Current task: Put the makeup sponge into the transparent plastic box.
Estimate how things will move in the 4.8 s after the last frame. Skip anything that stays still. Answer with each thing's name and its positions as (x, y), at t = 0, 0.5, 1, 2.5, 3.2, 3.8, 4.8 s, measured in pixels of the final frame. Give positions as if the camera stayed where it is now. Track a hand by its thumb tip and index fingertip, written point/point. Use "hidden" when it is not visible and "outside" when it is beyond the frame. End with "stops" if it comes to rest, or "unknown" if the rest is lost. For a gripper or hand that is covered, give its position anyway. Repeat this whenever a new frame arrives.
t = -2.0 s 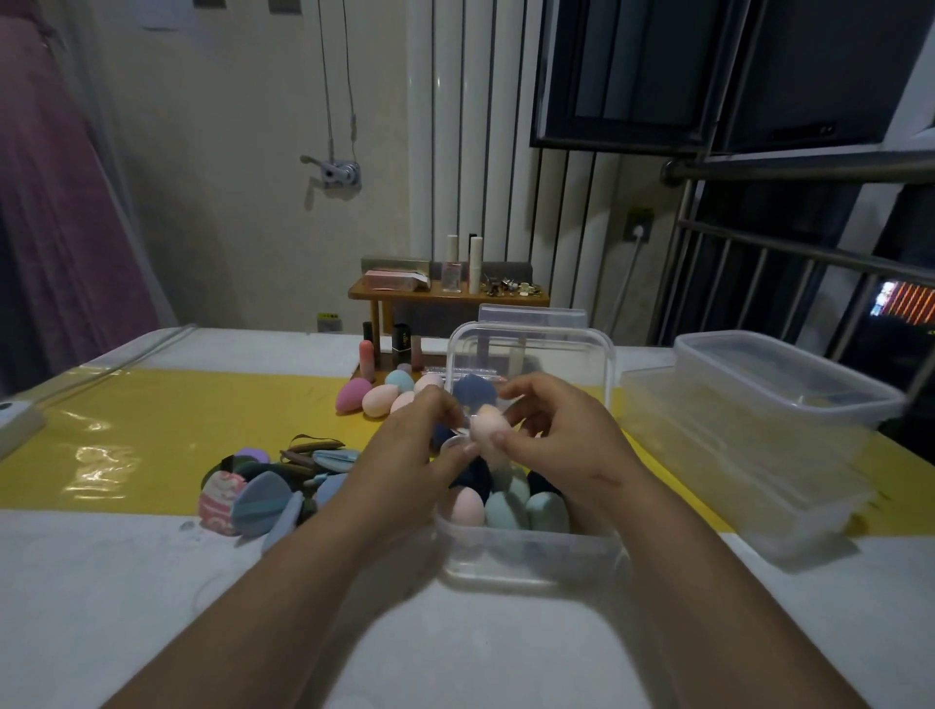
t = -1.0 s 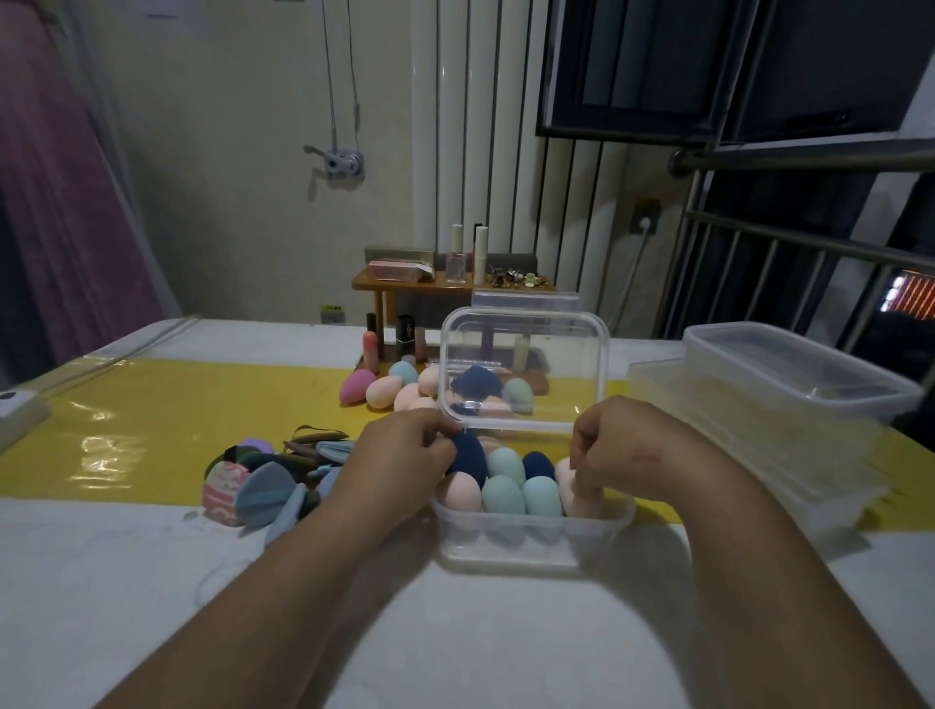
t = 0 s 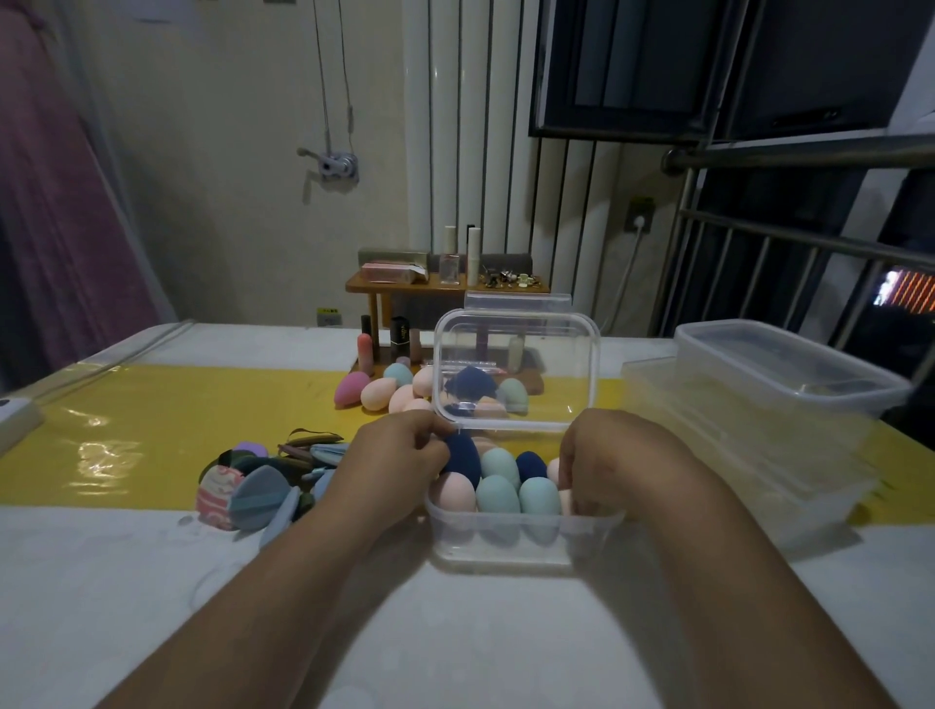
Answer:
pale pink makeup sponge: (567, 503) (576, 493) (573, 505) (612, 521) stops
pale pink makeup sponge: hidden hidden hidden hidden (459, 442) (461, 420) (478, 497)
left hand: (435, 434)/(456, 417) (436, 434)/(457, 422) (437, 434)/(459, 422) (471, 455)/(481, 430) (443, 440)/(448, 442) (435, 410)/(445, 397) (472, 481)/(467, 471)
right hand: (573, 489)/(566, 476) (583, 493)/(565, 469) (578, 502)/(570, 484) (564, 455)/(529, 438) (568, 448)/(529, 439) (479, 414)/(477, 390) (480, 490)/(478, 476)

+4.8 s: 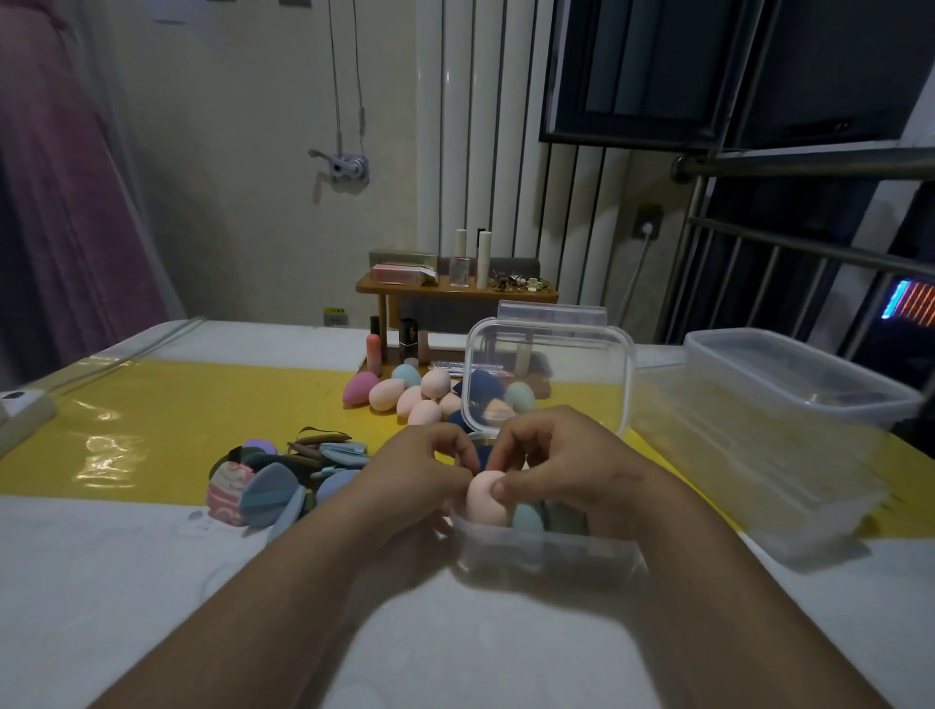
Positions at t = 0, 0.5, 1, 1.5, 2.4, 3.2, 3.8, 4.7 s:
clear lidded plastic box of sponges: (548, 519) (547, 530) (545, 532) (548, 519) (564, 520) (570, 520) stops
pale pink makeup sponge: (488, 498) (482, 530) (483, 545) (510, 534) stops
navy makeup sponge: (459, 421) (459, 421) (459, 421) (459, 421) (457, 427) (529, 441) (534, 459) (566, 463)
left hand: (481, 483)/(475, 473) (472, 483)/(481, 469) (456, 462)/(488, 463) (471, 454)/(460, 440) (460, 448)/(470, 435) (499, 469)/(515, 462) (521, 492)/(503, 481) (522, 500)/(551, 507)
right hand: (490, 492)/(487, 478) (486, 516)/(479, 514) (486, 521)/(468, 520) (539, 437)/(520, 415) (583, 443)/(557, 430) (557, 426)/(540, 418) (528, 466)/(528, 431) (566, 459)/(560, 446)

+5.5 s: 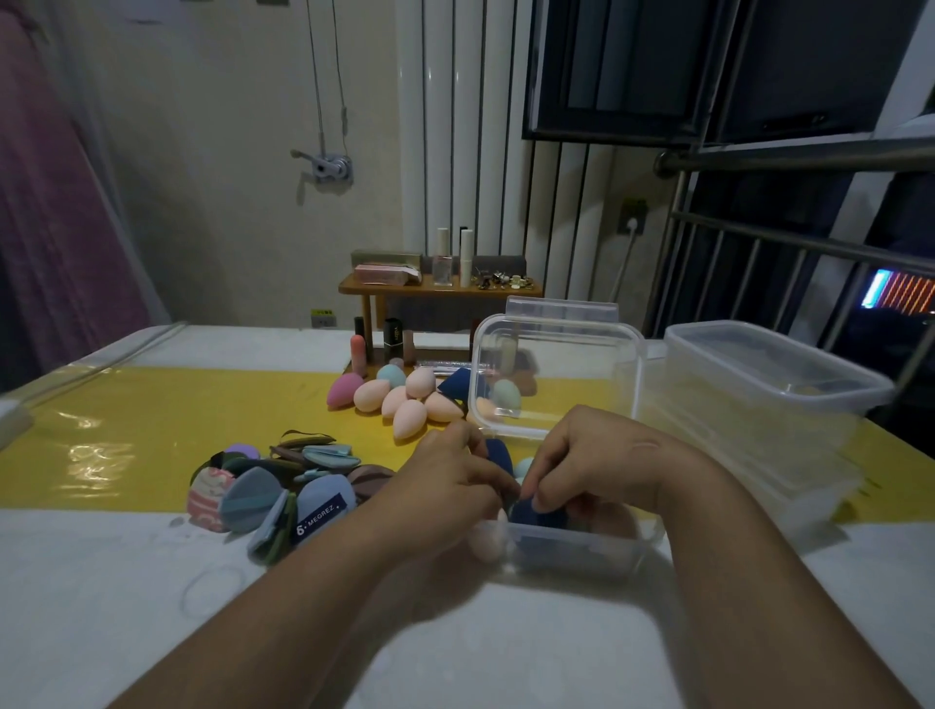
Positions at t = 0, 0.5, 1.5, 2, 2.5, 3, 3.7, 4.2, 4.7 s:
clear lidded plastic box of sponges: (555, 522) (554, 531) (555, 521) (545, 516) (545, 517) (544, 516) (535, 505) (497, 490) (499, 493)
pale pink makeup sponge: (409, 418) (409, 418) (409, 418) (409, 416) (409, 415) (453, 398) (530, 401) (529, 470) (525, 495)
left hand: (498, 488)/(528, 489) (502, 485)/(521, 490) (506, 488)/(524, 492) (422, 427)/(438, 402) (446, 447)/(423, 428) (426, 408)/(448, 406) (444, 454)/(470, 454) (418, 444)/(438, 445) (424, 445)/(441, 443)
right hand: (531, 504)/(519, 501) (532, 511)/(529, 510) (538, 440)/(547, 458) (534, 427)/(517, 419) (544, 430)/(519, 416) (517, 392)/(507, 386) (525, 391)/(531, 386) (525, 466)/(508, 476) (527, 490)/(507, 485)

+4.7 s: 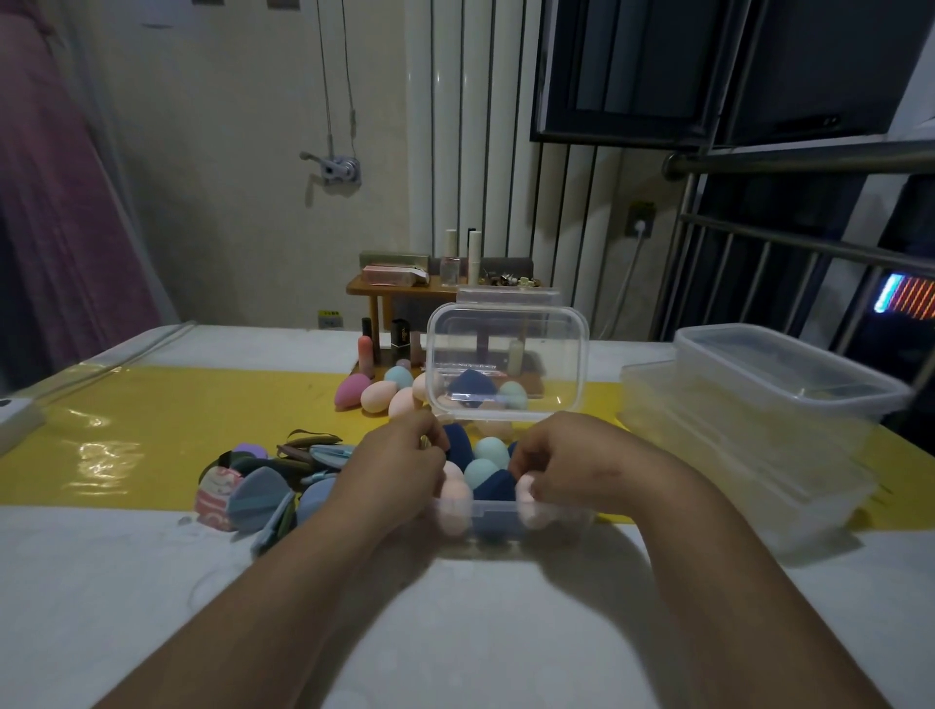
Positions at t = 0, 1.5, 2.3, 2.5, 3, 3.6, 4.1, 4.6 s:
clear lidded plastic box of sponges: (507, 496) (482, 485) (444, 478) (443, 479) (445, 479) stops
pale pink makeup sponge: (533, 498) (473, 492) stops
peach makeup sponge: (491, 414) (491, 414) (491, 414) (485, 420) (542, 422) (520, 411) (517, 442) (508, 470)
left hand: (431, 446)/(449, 444) (398, 446)/(417, 441) (352, 453)/(370, 455) (353, 451)/(372, 453) (357, 446)/(375, 451) (488, 442)/(501, 428) (505, 497)/(513, 462) (509, 515)/(494, 475)
right hand: (535, 494)/(515, 488) (552, 401)/(539, 411) (487, 432)/(480, 420) (490, 438)/(481, 425) (534, 423)/(557, 424) (518, 402)/(500, 385) (520, 438)/(513, 427) (509, 465)/(500, 457)

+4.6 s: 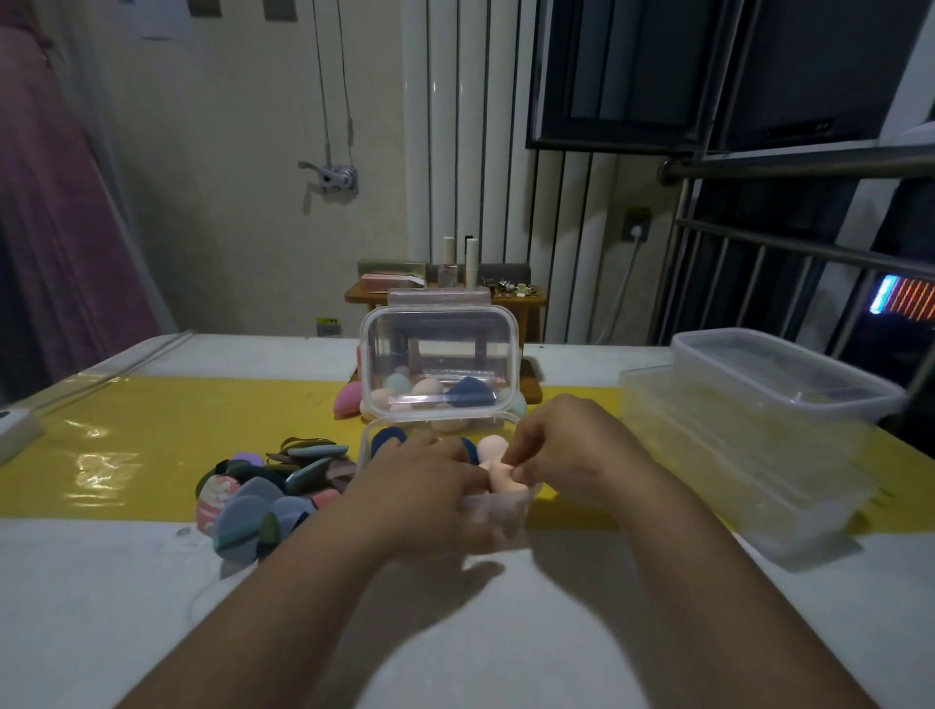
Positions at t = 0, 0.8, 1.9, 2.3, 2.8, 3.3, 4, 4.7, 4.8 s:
peach makeup sponge: (507, 478) (497, 484) (499, 500) (500, 502) (500, 500) (508, 498) stops
left hand: (509, 523)/(493, 482) (492, 509)/(490, 486) (487, 510)/(478, 495) (485, 510)/(470, 497) (481, 509)/(493, 466) (480, 459)/(482, 441) (396, 426)/(358, 350) (358, 373)/(375, 389) (392, 398)/(391, 397)
right hand: (509, 472)/(500, 464) (496, 478)/(492, 470) (512, 489)/(503, 481) (513, 487)/(527, 489) (508, 490)/(506, 481) (521, 438)/(496, 404) (535, 415)/(538, 379) (545, 378)/(525, 405) (541, 398)/(525, 413)

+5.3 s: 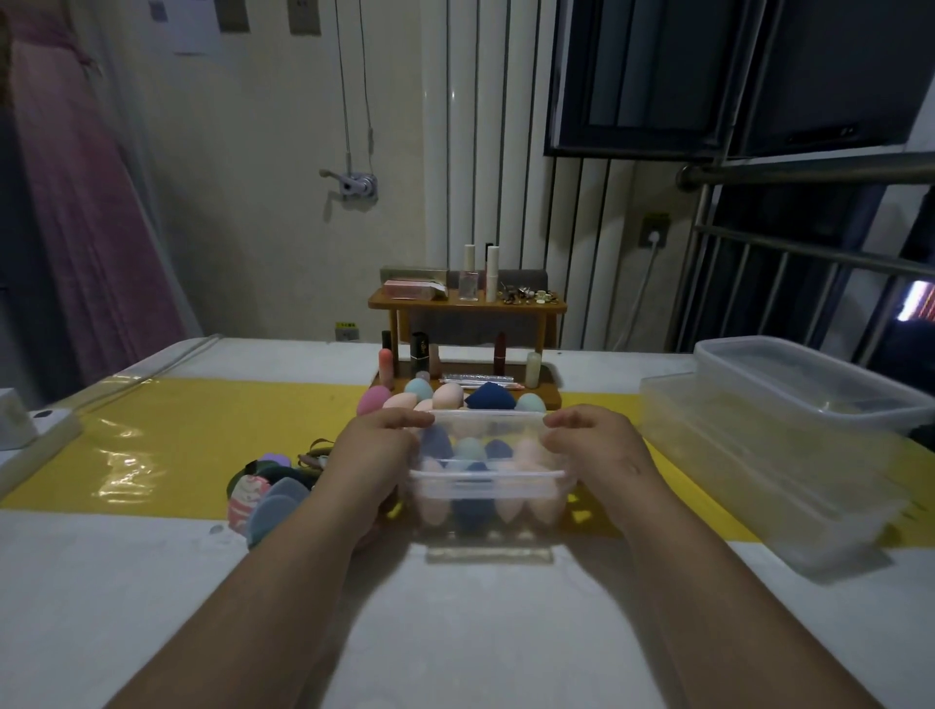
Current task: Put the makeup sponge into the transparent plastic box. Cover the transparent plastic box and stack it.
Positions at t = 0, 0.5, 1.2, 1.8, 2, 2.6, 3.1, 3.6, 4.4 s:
clear lidded plastic box of sponges: (486, 479) (484, 477) (487, 476) (488, 472) (488, 466) (580, 363) (679, 340) (712, 372) (749, 399)
empty clear lidded plastic box: (809, 405) (809, 405) (809, 405) (809, 405) (809, 405) (809, 405) (811, 373) (877, 332) (737, 298)
left hand: (405, 444)/(436, 414) (472, 483)/(460, 425) (478, 478)/(455, 415) (441, 446)/(438, 438) (449, 439)/(442, 448) (524, 351)/(513, 351) (618, 330)/(583, 322) (647, 357)/(615, 358) (625, 326)/(604, 365)
right hand: (543, 434)/(539, 417) (499, 510)/(508, 430) (500, 474)/(509, 425) (529, 437)/(542, 418) (534, 434)/(545, 421) (665, 332)/(644, 351) (771, 373)/(816, 344) (854, 343)/(893, 307) (736, 313)/(770, 257)

